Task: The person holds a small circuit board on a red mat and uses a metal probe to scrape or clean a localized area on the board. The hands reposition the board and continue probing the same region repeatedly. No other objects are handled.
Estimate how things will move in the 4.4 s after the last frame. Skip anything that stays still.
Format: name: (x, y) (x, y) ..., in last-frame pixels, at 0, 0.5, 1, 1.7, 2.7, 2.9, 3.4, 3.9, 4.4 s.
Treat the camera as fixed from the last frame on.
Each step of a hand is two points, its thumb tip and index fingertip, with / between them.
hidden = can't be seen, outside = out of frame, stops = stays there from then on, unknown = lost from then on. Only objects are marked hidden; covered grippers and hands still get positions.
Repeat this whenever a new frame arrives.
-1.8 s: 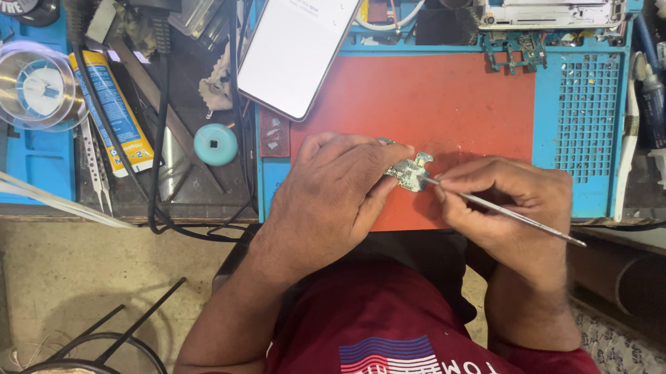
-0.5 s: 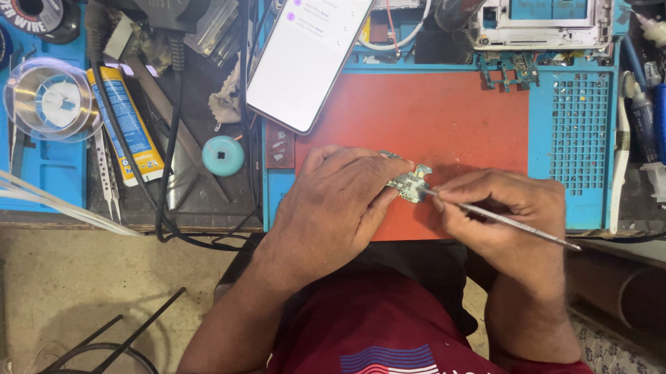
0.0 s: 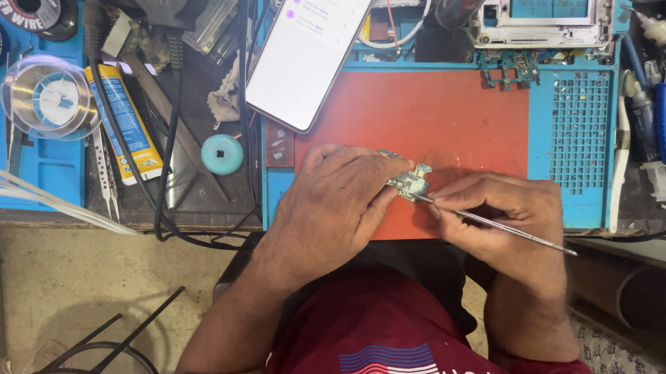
long metal probe: (495, 224) (496, 224) (501, 219) (501, 221) (501, 218) (501, 219) (516, 223) (495, 234) (494, 231)
right hand: (437, 206)/(442, 196) (436, 208)/(441, 198) (438, 203)/(443, 194) (442, 203)/(446, 191) (441, 204)/(446, 197) (441, 206)/(444, 196) (449, 207)/(459, 198) (438, 207)/(448, 204) (436, 205)/(446, 202)

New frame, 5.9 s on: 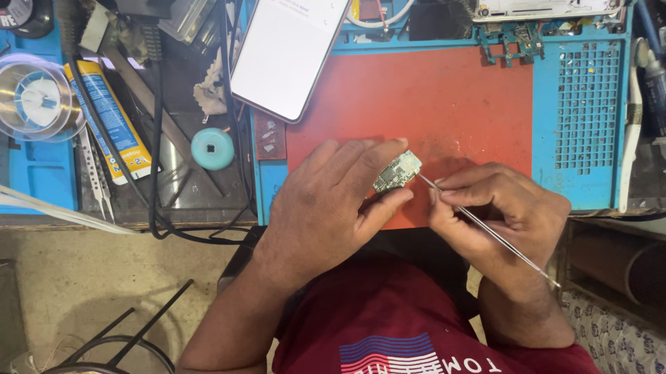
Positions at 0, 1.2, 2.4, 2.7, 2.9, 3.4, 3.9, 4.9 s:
long metal probe: (488, 230) (482, 221) (480, 223) (482, 217) (483, 218) (483, 219) (477, 221) (477, 217)
right hand: (429, 201)/(450, 197) (423, 197)/(438, 191) (427, 193)/(440, 187) (428, 194)/(439, 188) (425, 196)/(437, 189) stops

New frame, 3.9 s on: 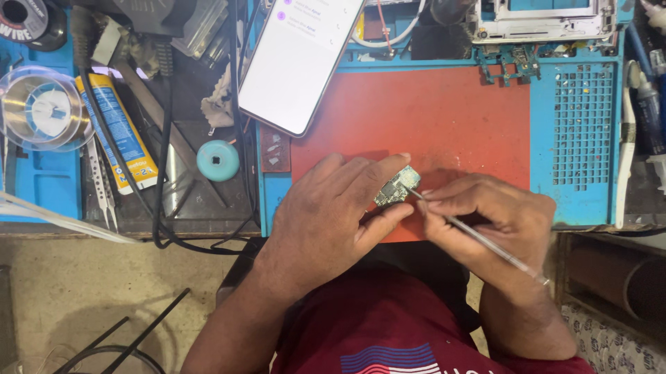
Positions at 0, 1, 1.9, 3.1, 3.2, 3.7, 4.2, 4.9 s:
long metal probe: (477, 235) (477, 231) (496, 237) (478, 233) (480, 234) (479, 230) (476, 234) (481, 226)

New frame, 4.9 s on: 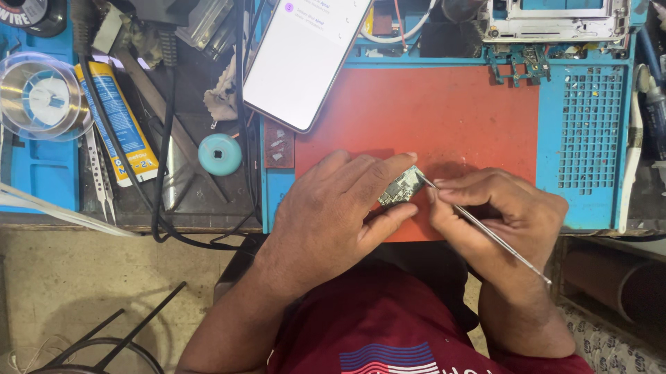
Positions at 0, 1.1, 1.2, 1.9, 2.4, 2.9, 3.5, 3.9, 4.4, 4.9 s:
long metal probe: (484, 228) (478, 233) (482, 231) (481, 233) (476, 234) (480, 228) (481, 227) (481, 227) (476, 236) (470, 231)

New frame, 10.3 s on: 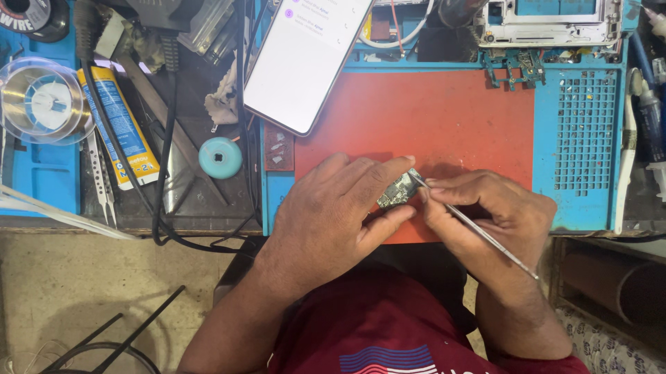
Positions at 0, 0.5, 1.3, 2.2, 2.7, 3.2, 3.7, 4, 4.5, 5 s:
small green circuit board: (400, 189) (400, 189) (410, 203) (406, 185) stops
long metal probe: (475, 225) (472, 227) (509, 230) (494, 236) (496, 236) (497, 235) (497, 233) (499, 231) (493, 236) (498, 231)
left hand: (408, 216)/(409, 159) (407, 217)/(408, 159) (387, 212)/(428, 177) (377, 192)/(408, 152) (380, 186)/(404, 135) stops
right hand: (424, 197)/(435, 195) (421, 196)/(433, 195) (448, 218)/(455, 203) (431, 210)/(441, 207) (435, 203)/(446, 200) stops

